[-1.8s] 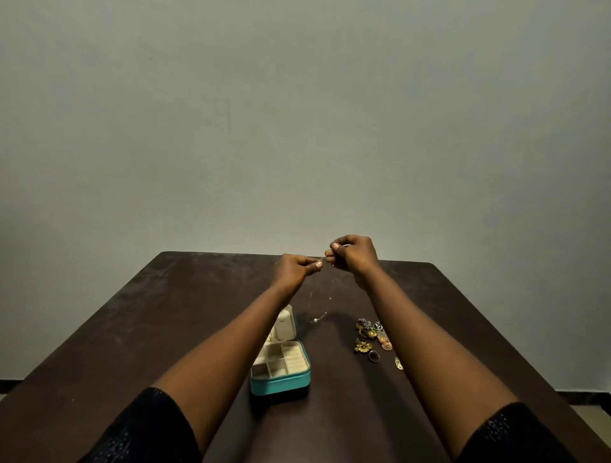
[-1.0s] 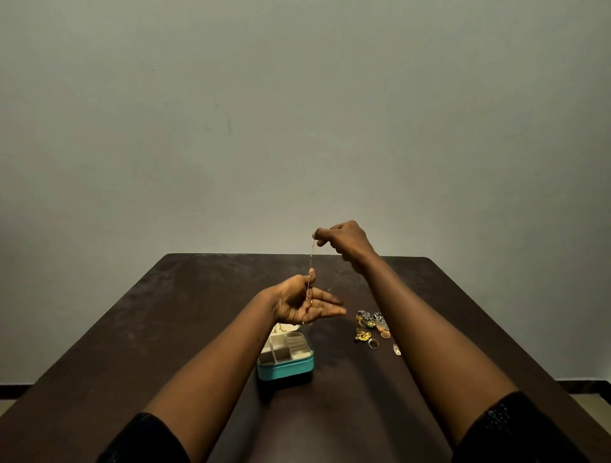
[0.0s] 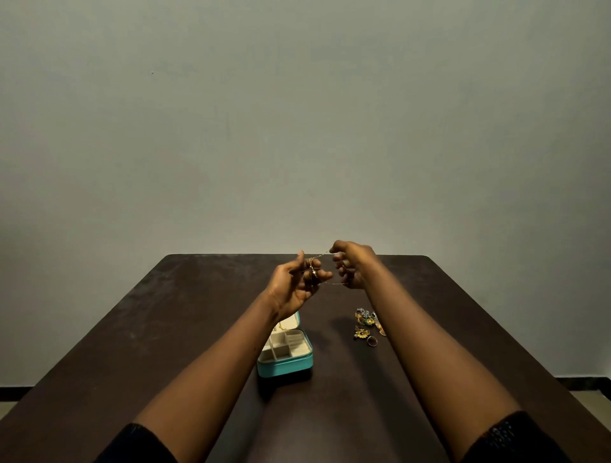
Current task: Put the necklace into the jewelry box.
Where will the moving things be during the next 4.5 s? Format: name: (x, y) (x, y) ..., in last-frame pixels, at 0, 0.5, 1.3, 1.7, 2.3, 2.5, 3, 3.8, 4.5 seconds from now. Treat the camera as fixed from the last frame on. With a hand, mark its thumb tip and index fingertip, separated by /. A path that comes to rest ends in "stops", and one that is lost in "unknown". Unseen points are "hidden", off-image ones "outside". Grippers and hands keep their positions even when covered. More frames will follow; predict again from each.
thin gold necklace: (316, 270) (318, 274) (310, 275) (313, 265) (298, 286) (285, 297) (281, 309) (285, 319) (289, 323)
left hand: (303, 254)/(320, 267) (303, 241)/(331, 248) (301, 241)/(324, 264) (295, 250)/(302, 257) (302, 262)/(307, 274) (297, 266)/(301, 280) (285, 288)/(290, 296) (276, 303)/(278, 304) (282, 313)/(282, 311)
right hand: (330, 254)/(335, 257) (334, 274)/(326, 275) (325, 270)/(318, 268) (328, 273)/(328, 267) (305, 285)/(295, 265) (298, 283)/(289, 273) (295, 294)/(289, 293) (297, 303)/(290, 306) (295, 302)/(291, 310)

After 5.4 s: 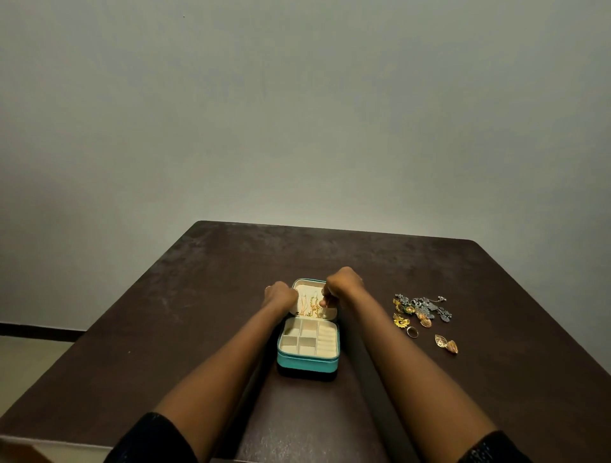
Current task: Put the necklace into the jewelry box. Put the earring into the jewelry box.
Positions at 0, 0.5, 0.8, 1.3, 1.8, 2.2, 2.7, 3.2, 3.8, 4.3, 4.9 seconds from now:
thin gold necklace: (323, 305) (330, 294) (340, 290) (343, 284) stops
teal jewelry box: (309, 326) (318, 319) (330, 313) (335, 302) stops
gold ring: (412, 332) (412, 332) (412, 332) (412, 332) (412, 332) (412, 332) (410, 325) (408, 318) (351, 295) (351, 304) (351, 308)
left hand: (291, 292)/(288, 299) (295, 279)/(296, 279) (304, 277)/(309, 277) (311, 272)/(312, 263) (315, 266)/(319, 269) stops
right hand: (330, 289)/(325, 295) (341, 292)/(332, 293) (358, 302)/(345, 294) (353, 302)/(352, 298) (361, 297)/(359, 295) (410, 314)/(407, 307) (415, 325)/(420, 317) (409, 318)/(405, 312) (355, 299)/(354, 291) (354, 305)/(353, 298) (351, 305)/(354, 301)

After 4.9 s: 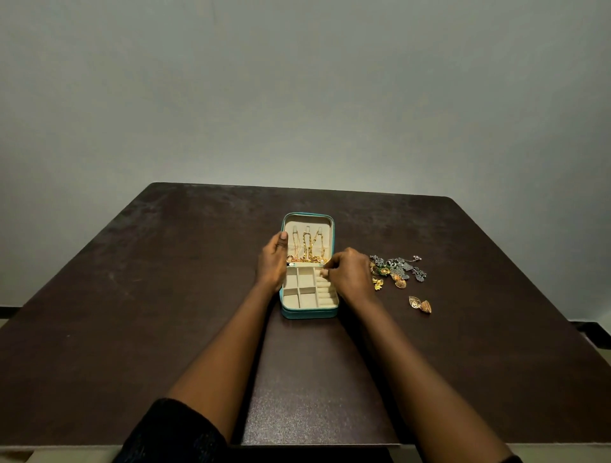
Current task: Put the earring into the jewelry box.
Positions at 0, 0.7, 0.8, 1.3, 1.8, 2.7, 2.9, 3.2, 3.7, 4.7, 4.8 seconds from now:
silver ring: hidden hidden hidden hidden (389, 269) (389, 250) (382, 247) (343, 255) (321, 271) (324, 278) (324, 279)
right hand: (323, 270)/(327, 265) (356, 259)/(356, 256) (379, 255)/(378, 252) (395, 265)/(392, 256) (407, 264)/(404, 260) (391, 252)/(395, 255) (382, 250)/(387, 252) (344, 256)/(345, 254) (335, 266)/(319, 260) (336, 270)/(324, 262) (328, 276)/(321, 271)

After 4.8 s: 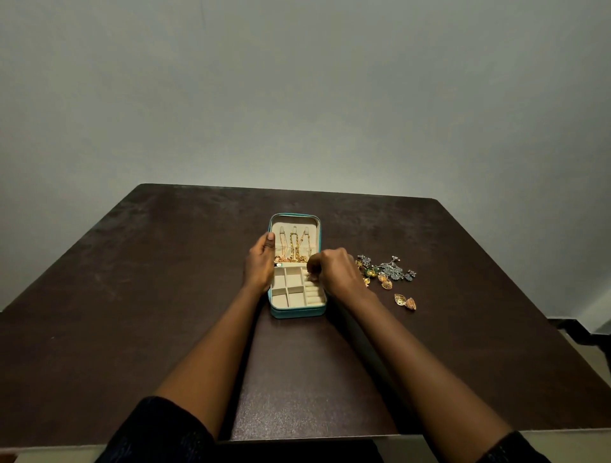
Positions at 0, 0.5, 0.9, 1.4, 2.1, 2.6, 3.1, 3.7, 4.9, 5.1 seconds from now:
gold ring: hidden hidden hidden hidden (354, 288) (353, 289) (328, 270) (313, 275) (314, 284) (314, 285)
right hand: (316, 275)/(309, 270) (318, 274)/(315, 265) (366, 282)/(370, 259) (367, 274)/(364, 263) (374, 266)/(366, 259) (358, 292)/(349, 287) (330, 272)/(328, 262) (319, 276)/(309, 264) (323, 283)/(317, 277) (323, 282)/(317, 276)

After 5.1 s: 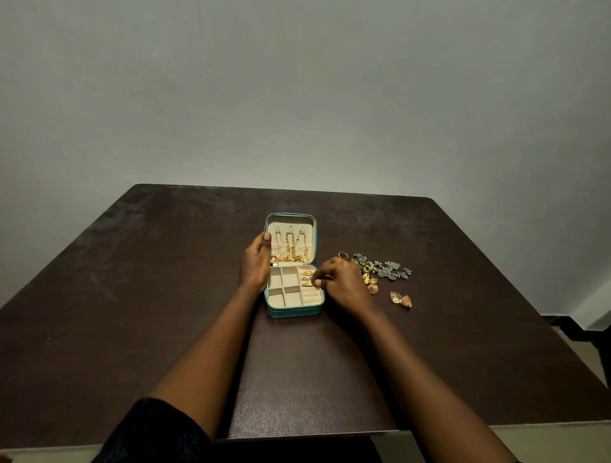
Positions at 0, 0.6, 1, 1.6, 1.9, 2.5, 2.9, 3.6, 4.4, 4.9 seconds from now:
gold ring: (343, 255) (343, 255) (343, 255) (342, 248) (343, 246) (330, 283) (324, 275) (318, 273) (307, 288) (310, 288)
right hand: (319, 280)/(314, 275) (360, 254)/(355, 250) (352, 254)/(351, 251) (345, 247)/(344, 248) (345, 255)/(345, 248) (329, 291)/(331, 275) (326, 278)/(323, 270) (316, 276)/(315, 271) (309, 282)/(308, 276) (318, 281)/(312, 271)

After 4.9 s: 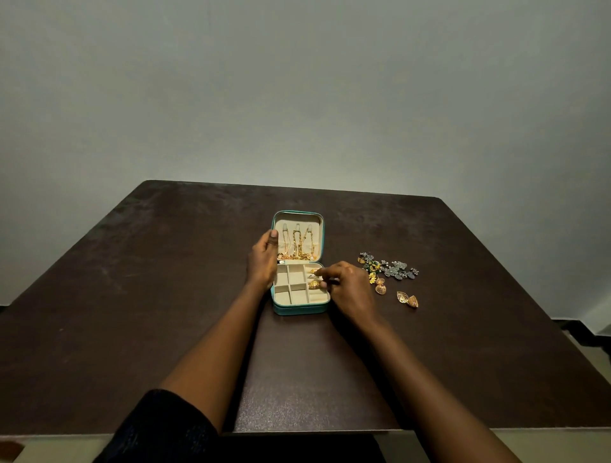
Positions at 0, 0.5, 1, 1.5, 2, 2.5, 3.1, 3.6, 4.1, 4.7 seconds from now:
gold ring tangled with silver dangling earring: (364, 259) (364, 259) (364, 259) (364, 259) (361, 260) (350, 247) (364, 252) (361, 259) (352, 260) (359, 259)
left hand: (274, 231)/(283, 231) (274, 230)/(282, 231) (275, 230)/(284, 232) (274, 230)/(283, 232) (274, 231)/(283, 232) (275, 230)/(283, 232) (275, 230)/(284, 231) (276, 230)/(285, 232) (279, 232)/(283, 237) (314, 234)/(317, 222)
right hand: (324, 279)/(318, 269) (318, 285)/(312, 280) (367, 257)/(363, 249) (375, 253)/(371, 250) (360, 258)/(364, 258) (358, 239)/(354, 241) (365, 246)/(354, 247) (363, 249)/(356, 251) (353, 253)/(347, 250) (362, 253)/(355, 251)

